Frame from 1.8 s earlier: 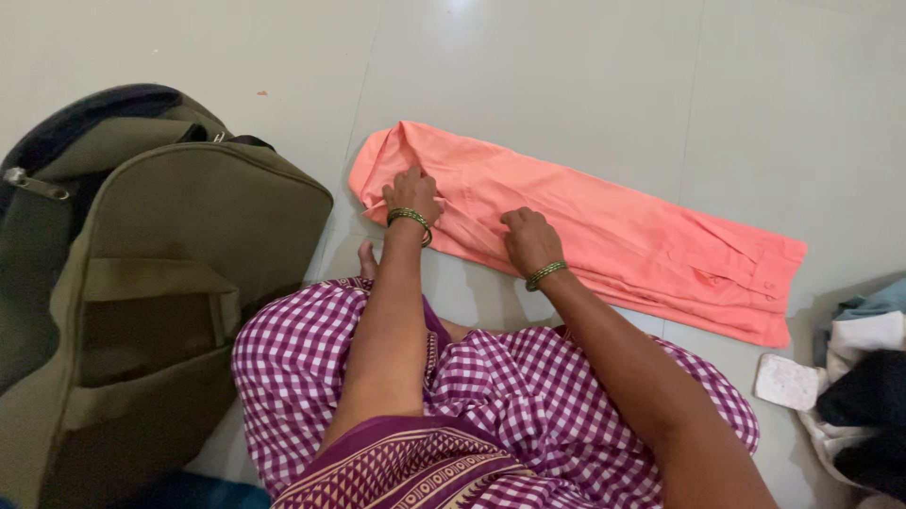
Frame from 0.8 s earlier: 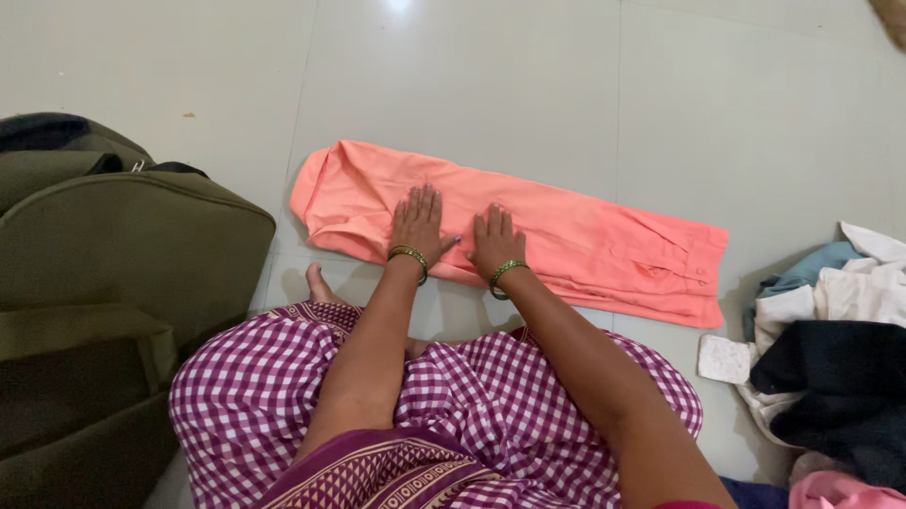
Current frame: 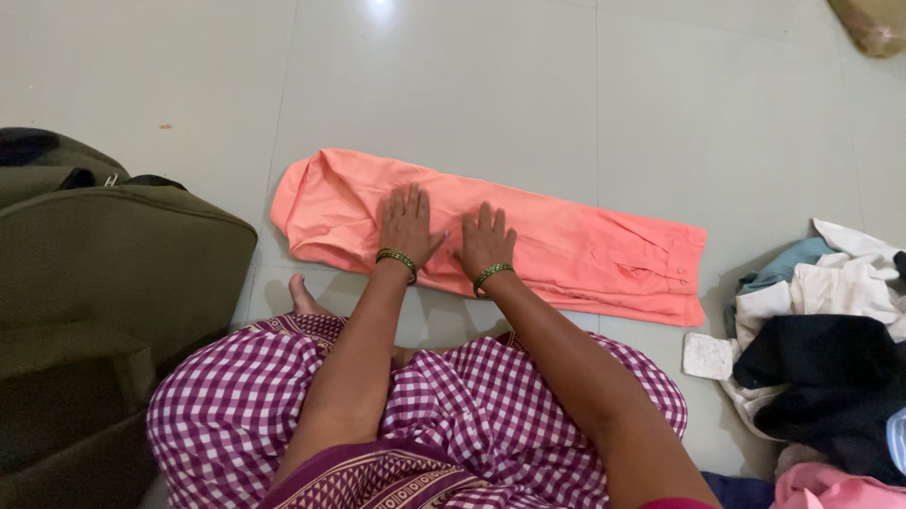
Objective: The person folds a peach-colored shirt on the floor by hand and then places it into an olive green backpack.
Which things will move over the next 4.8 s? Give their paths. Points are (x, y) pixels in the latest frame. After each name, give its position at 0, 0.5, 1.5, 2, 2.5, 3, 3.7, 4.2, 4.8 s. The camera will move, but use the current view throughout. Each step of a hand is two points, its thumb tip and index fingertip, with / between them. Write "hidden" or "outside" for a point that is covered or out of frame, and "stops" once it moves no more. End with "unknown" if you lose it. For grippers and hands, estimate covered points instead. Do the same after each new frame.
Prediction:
peach-colored shirt: (488, 236) (486, 241) (464, 238) (460, 237) (453, 234) (472, 239) (437, 222) (410, 212) (414, 222)
left hand: (445, 235)/(422, 190) (461, 246)/(433, 196) (454, 245)/(423, 193) (451, 244)/(422, 192) (450, 242)/(420, 188) (448, 240)/(416, 189) (394, 186)/(391, 189) (420, 201)/(408, 214) (284, 204)/(250, 201)
right hand: (452, 254)/(468, 214) (469, 267)/(503, 210) (593, 265)/(626, 228) (639, 260)/(682, 251) (659, 278)/(675, 284) (670, 275)/(684, 268) (567, 195)/(576, 190) (510, 203)/(534, 183) (472, 266)/(479, 235)

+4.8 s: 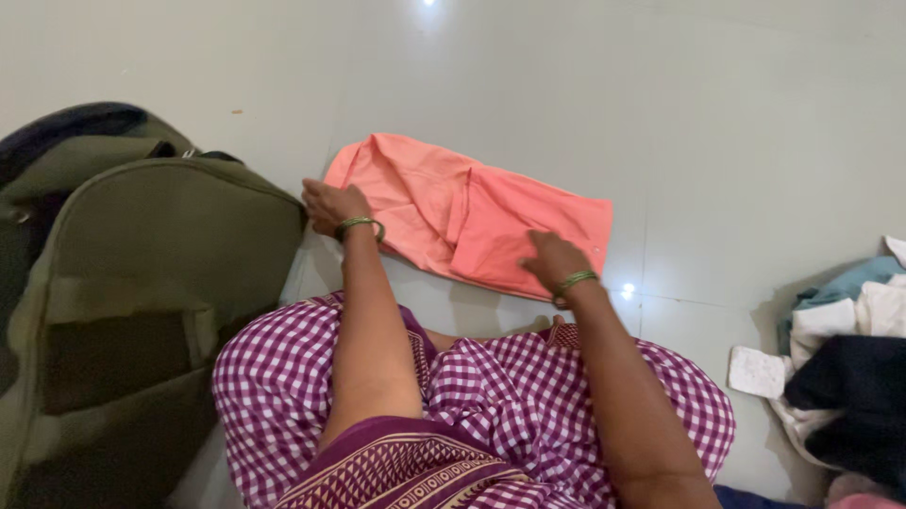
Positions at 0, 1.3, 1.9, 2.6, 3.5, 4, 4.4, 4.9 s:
peach-colored shirt: (464, 216) (566, 243) (550, 241) (536, 246) (509, 231) (497, 222) (496, 229) (495, 231)
left hand: (341, 191)/(309, 186) (592, 282)/(596, 270) (536, 243)/(529, 205) (528, 228)/(506, 184) (476, 222)/(448, 216) (490, 222)/(483, 192) (489, 222)/(483, 192) (484, 220)/(475, 188)
right hand: (519, 262)/(528, 233) (650, 224)/(662, 215) (554, 290)/(576, 224) (543, 253)/(564, 205) (585, 210)/(603, 201) (495, 216)/(509, 186) (493, 220)/(509, 193) (502, 209)/(521, 185)

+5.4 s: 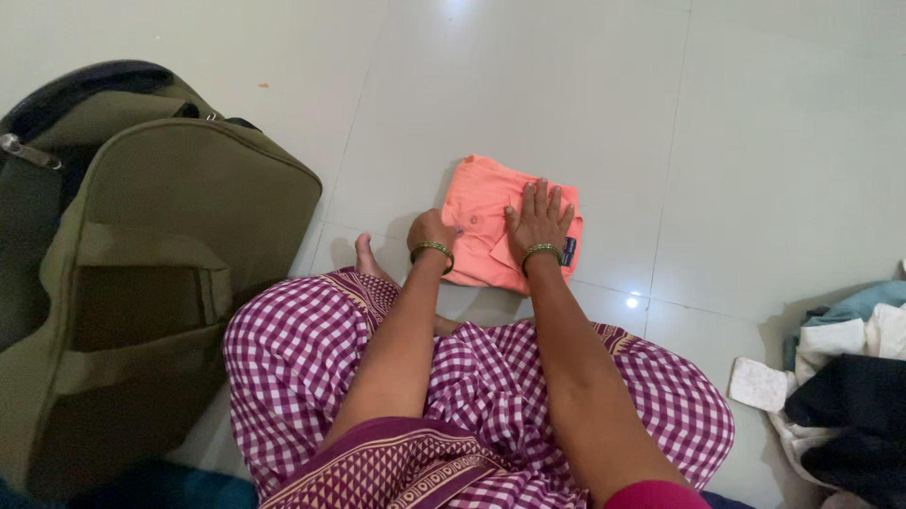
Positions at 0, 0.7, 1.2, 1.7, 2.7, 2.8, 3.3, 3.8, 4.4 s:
peach-colored shirt: (503, 226) (501, 224) (500, 226) (497, 242) (500, 230) (469, 209) (1, 80) (93, 183) (111, 190)
left hand: (462, 230)/(442, 225) (500, 213)/(488, 184) (466, 196)/(441, 167) (478, 229)/(443, 223) (491, 228)/(479, 206) (470, 209)/(455, 182) outside (60, 232)/(52, 223) (84, 244)/(88, 232)
right hand: (509, 207)/(531, 182) (506, 209)/(527, 185) (510, 210)/(529, 185) (546, 192)/(574, 171) (622, 247)/(628, 240) (618, 248)/(625, 242) (608, 249)/(618, 242) (610, 243)/(621, 235) (478, 251)/(480, 229)

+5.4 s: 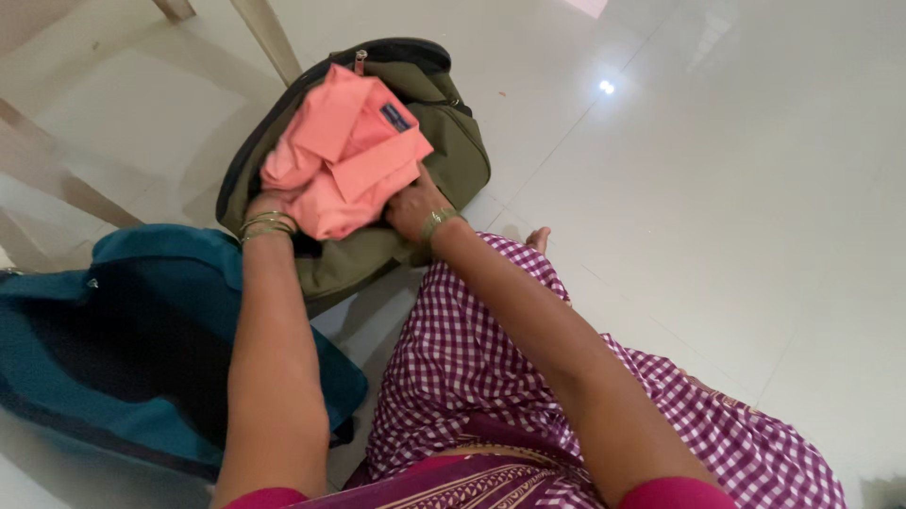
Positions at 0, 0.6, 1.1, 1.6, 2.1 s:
peach-colored shirt: hidden (388, 167) (373, 205) (377, 183) (398, 177)
olive green backpack: (361, 184) (390, 174) (383, 182) (366, 172) (382, 163)
right hand: (396, 215)/(395, 215) (453, 258)/(452, 255) (439, 253)/(438, 251) (426, 245)/(424, 240) (445, 224)/(434, 212)

